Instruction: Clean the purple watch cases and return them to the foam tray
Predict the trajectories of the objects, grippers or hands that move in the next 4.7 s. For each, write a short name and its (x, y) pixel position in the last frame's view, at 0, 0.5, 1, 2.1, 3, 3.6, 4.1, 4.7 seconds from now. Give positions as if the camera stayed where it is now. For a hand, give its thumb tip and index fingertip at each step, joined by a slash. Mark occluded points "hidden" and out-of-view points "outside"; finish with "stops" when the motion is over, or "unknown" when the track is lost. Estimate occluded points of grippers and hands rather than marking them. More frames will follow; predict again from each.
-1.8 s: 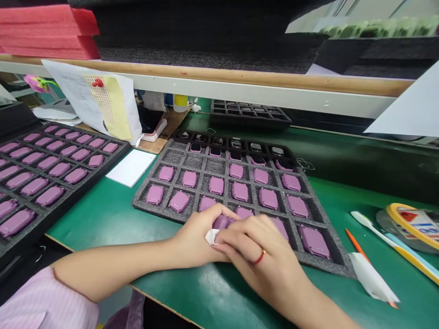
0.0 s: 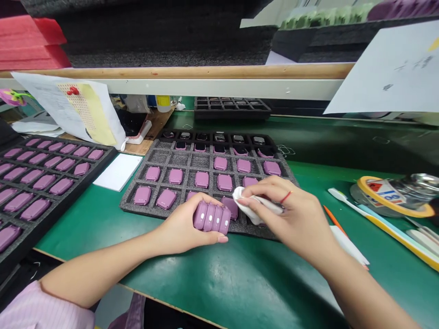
stack of purple watch cases: (212, 218) (211, 215) (213, 222) (233, 238) (229, 240) (219, 240) stops
white cleaning cloth: (252, 205) (255, 205) (269, 262) (259, 296) stops
left hand: (229, 240)/(218, 208) (230, 238)/(217, 207) (238, 253)/(219, 206) (240, 274)/(238, 227) (236, 246)/(237, 222) (231, 240)/(231, 230) (247, 275)/(244, 233) (242, 261)/(239, 228)
right hand: (243, 197)/(243, 200) (243, 205)/(242, 208) (246, 231)/(244, 233) (209, 252)/(226, 185) (213, 243)/(225, 189) (209, 241)/(215, 188) (209, 242)/(221, 184) (208, 243)/(215, 193)

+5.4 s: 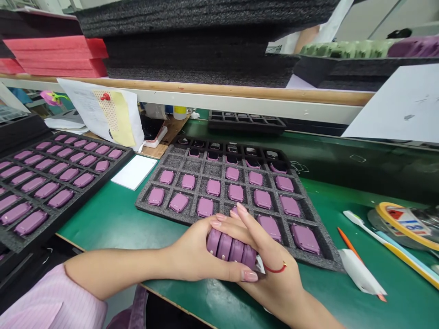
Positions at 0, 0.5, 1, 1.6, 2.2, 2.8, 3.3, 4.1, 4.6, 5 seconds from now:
stack of purple watch cases: (232, 249) (233, 256) (234, 260) (233, 247) (230, 235) (224, 239) (227, 241) (218, 226) (223, 236) (222, 228)
folded white wipe: (360, 272) (360, 272) (360, 272) (360, 272) (360, 272) (360, 272) (360, 272) (360, 272) (303, 247) (256, 234)
left hand: (266, 284)/(256, 248) (254, 292)/(253, 241) (255, 291)/(256, 243) (249, 271)/(244, 209) (236, 253)/(246, 211) (241, 267)/(245, 220) (247, 270)/(242, 235) (238, 245)/(231, 205) (245, 262)/(243, 228) (244, 251)/(236, 224)
right hand: (220, 250)/(240, 205) (285, 220)/(262, 190) (256, 251)/(234, 201) (248, 259)/(251, 222) (241, 248)/(249, 225) (236, 258)/(243, 230) (256, 243)/(251, 252) (348, 237)/(342, 232) (296, 243)/(294, 233) (247, 232)/(243, 227)

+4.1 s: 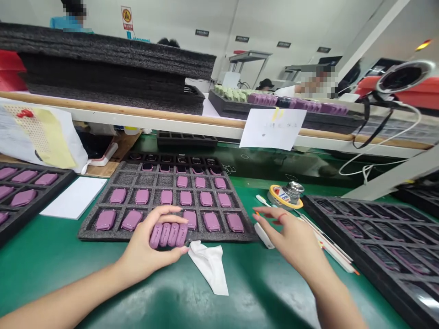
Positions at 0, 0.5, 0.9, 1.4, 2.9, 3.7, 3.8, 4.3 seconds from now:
stack of purple watch cases: (168, 235) (173, 243) (174, 236) (175, 237) (176, 247) (173, 240) (171, 237) (173, 235)
folded white wipe: (264, 235) (223, 232) (195, 232) (196, 232) (192, 191) stops
purple watch case: hidden hidden hidden hidden (189, 245) (211, 217) (197, 226) (186, 232)
left hand: (186, 246)/(178, 212) (191, 259)/(188, 230) (192, 251)/(185, 228) (193, 251)/(185, 230) (196, 267)/(183, 219) (194, 252)/(188, 216) (193, 249)/(187, 220) (188, 241)/(184, 224)
right hand: (252, 216)/(251, 214) (220, 230)/(219, 223) (191, 233)/(186, 230) (193, 231)/(189, 229) (181, 254)/(185, 227) (213, 224)/(208, 206) (201, 232)/(198, 214) (193, 243)/(184, 231)

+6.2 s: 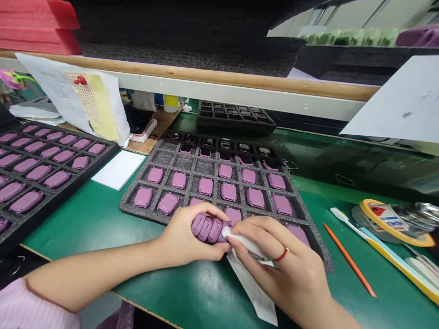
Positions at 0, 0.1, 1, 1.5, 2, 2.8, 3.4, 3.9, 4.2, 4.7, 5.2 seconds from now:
stack of purple watch cases: (209, 228) (209, 229) (217, 264) (232, 273) (237, 257) (227, 254) (216, 249) (213, 249) (213, 251) (214, 257) (213, 249)
folded white wipe: (244, 242) (243, 236) (306, 262) (344, 277) stops
purple watch case: hidden hidden hidden hidden hidden hidden (235, 256) (230, 258) (230, 261) (232, 270) (231, 263)
left hand: (229, 248)/(227, 222) (230, 248)/(227, 222) (250, 305)/(248, 252) (248, 307)/(266, 251) (265, 320)/(257, 239) (249, 311)/(245, 244) (225, 231)/(246, 243) (212, 225)/(246, 254) (211, 229)/(244, 252) (213, 236)/(240, 243) (218, 237)/(233, 234)
right hand: (236, 232)/(231, 229) (237, 231)/(232, 228) (298, 205)/(279, 193) (203, 295)/(222, 199) (214, 263)/(250, 199) (214, 254)/(246, 194) (234, 260)/(242, 251) (226, 272)/(236, 227) (229, 273)/(243, 228) (288, 276)/(287, 270) (244, 288)/(228, 284)

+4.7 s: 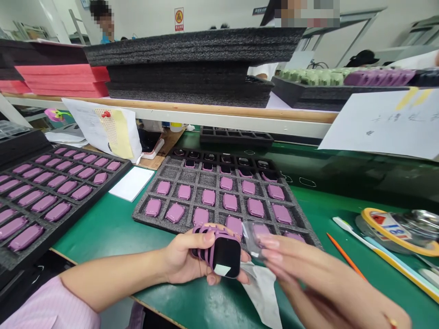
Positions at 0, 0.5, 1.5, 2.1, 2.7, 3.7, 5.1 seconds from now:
stack of purple watch cases: (214, 250) (214, 246) (214, 247) (209, 241) (212, 249) (211, 250) (205, 243)
purple watch case: (226, 257) (227, 253) (237, 198) (203, 179) stops
purple watch case: hidden hidden (226, 248) (222, 240) (224, 250) (224, 252) (189, 175)
left hand: (212, 232)/(236, 241) (217, 233)/(231, 236) (224, 232)/(229, 239) (215, 214)/(229, 235) (216, 219)/(233, 243) (217, 221)/(229, 240) (216, 222)/(221, 243)
right hand: (275, 267)/(265, 252) (240, 279)/(223, 266) (229, 208)/(230, 191) (214, 200)/(213, 197) (254, 225)/(256, 233) (246, 286)/(218, 262) (182, 173)/(186, 167)

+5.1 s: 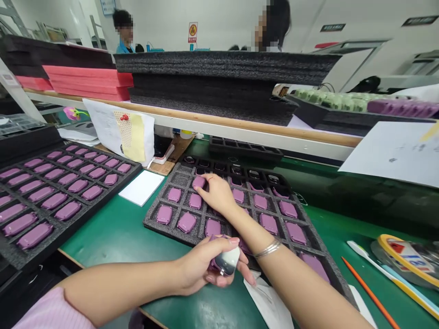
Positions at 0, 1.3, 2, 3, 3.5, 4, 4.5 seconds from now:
stack of purple watch cases: (226, 259) (235, 260) (236, 263) (222, 263) (216, 250) (223, 252) (226, 259)
purple watch case: (228, 260) (241, 261) (243, 264) (241, 268) (192, 183) (178, 180) (178, 180)
left hand: (240, 237)/(242, 259) (237, 224)/(262, 255) (240, 229)/(261, 258) (243, 229)/(249, 263) (249, 248)/(232, 255) (255, 263)/(236, 263) (258, 271)/(241, 268)
right hand: (195, 181)/(198, 175) (302, 237)/(300, 238) (275, 315)/(255, 283) (234, 286)/(242, 241) (188, 183)/(192, 179) (204, 194)/(202, 188) (275, 314)/(262, 297)

